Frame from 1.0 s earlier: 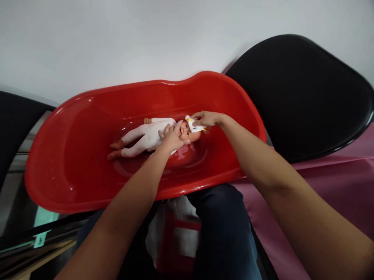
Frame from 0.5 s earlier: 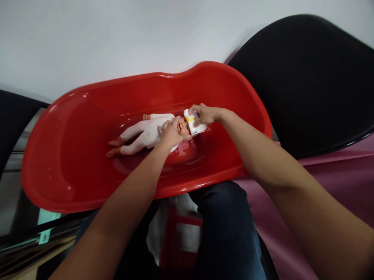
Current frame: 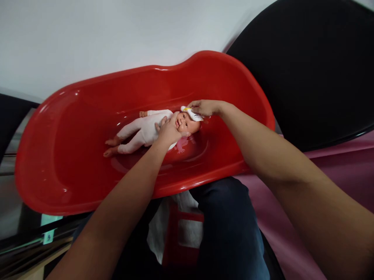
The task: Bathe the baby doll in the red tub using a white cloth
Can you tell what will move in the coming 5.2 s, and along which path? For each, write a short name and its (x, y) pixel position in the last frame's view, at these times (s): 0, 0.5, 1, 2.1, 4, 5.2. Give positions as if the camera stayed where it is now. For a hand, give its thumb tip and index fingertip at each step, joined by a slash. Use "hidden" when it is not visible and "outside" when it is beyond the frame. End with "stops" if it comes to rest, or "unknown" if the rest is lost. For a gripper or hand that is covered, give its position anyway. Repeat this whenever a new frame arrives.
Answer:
white cloth with yellow print: (192, 114) (194, 117) (194, 119) (200, 123) (203, 121) hidden
right hand: (190, 113)/(188, 111) (189, 122)/(187, 112) (188, 120)/(187, 114) (197, 123)/(197, 122) (201, 121)/(201, 122) unknown

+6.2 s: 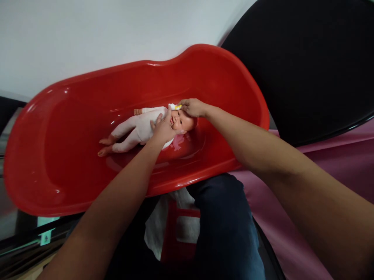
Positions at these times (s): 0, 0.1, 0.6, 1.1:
left hand: (182, 131)/(171, 104) (182, 131)/(170, 104) (181, 131)/(172, 106) (169, 116)/(171, 116)
right hand: (181, 107)/(177, 107) (181, 107)/(176, 107) (180, 108)/(172, 110) (189, 101)/(186, 114)

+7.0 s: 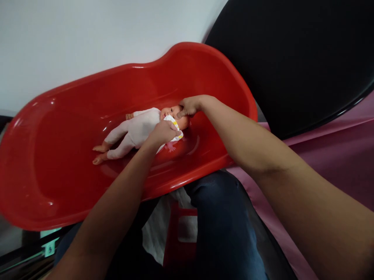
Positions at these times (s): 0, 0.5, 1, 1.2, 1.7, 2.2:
white cloth with yellow print: (174, 127) (182, 126) (183, 125) (184, 126) (183, 123) (182, 120)
left hand: (179, 134)/(178, 135) (186, 142)/(192, 126) (186, 141)/(190, 127) (184, 139)/(189, 133) (188, 137)/(194, 128) (185, 132)/(191, 120)
right hand: (190, 118)/(185, 112) (194, 121)/(186, 110) (189, 115)/(184, 113) (188, 116)/(184, 112) (193, 120)/(186, 111) (181, 109)/(181, 111)

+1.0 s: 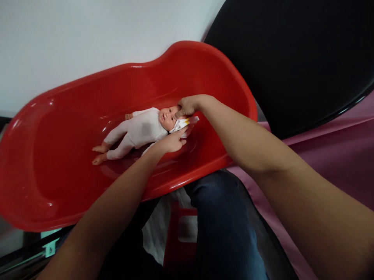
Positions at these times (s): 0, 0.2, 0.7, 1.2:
left hand: (185, 141)/(190, 126) (184, 139)/(189, 133) (188, 137)/(193, 127) (185, 132)/(191, 120)
right hand: (188, 115)/(184, 113) (188, 116)/(184, 112) (193, 120)/(185, 111) (181, 109)/(181, 110)

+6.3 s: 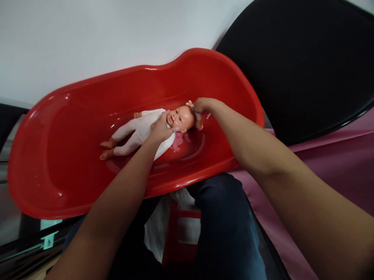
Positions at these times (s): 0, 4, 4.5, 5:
white cloth with yellow print: (198, 116) (165, 115) (165, 118) (164, 118)
left hand: (177, 129)/(171, 111) (168, 120)/(168, 112) (169, 123)/(168, 122) (168, 130)/(165, 118)
right hand: (194, 110)/(198, 114) (183, 119)/(185, 115) (190, 119)/(191, 119) (190, 117)/(191, 118)

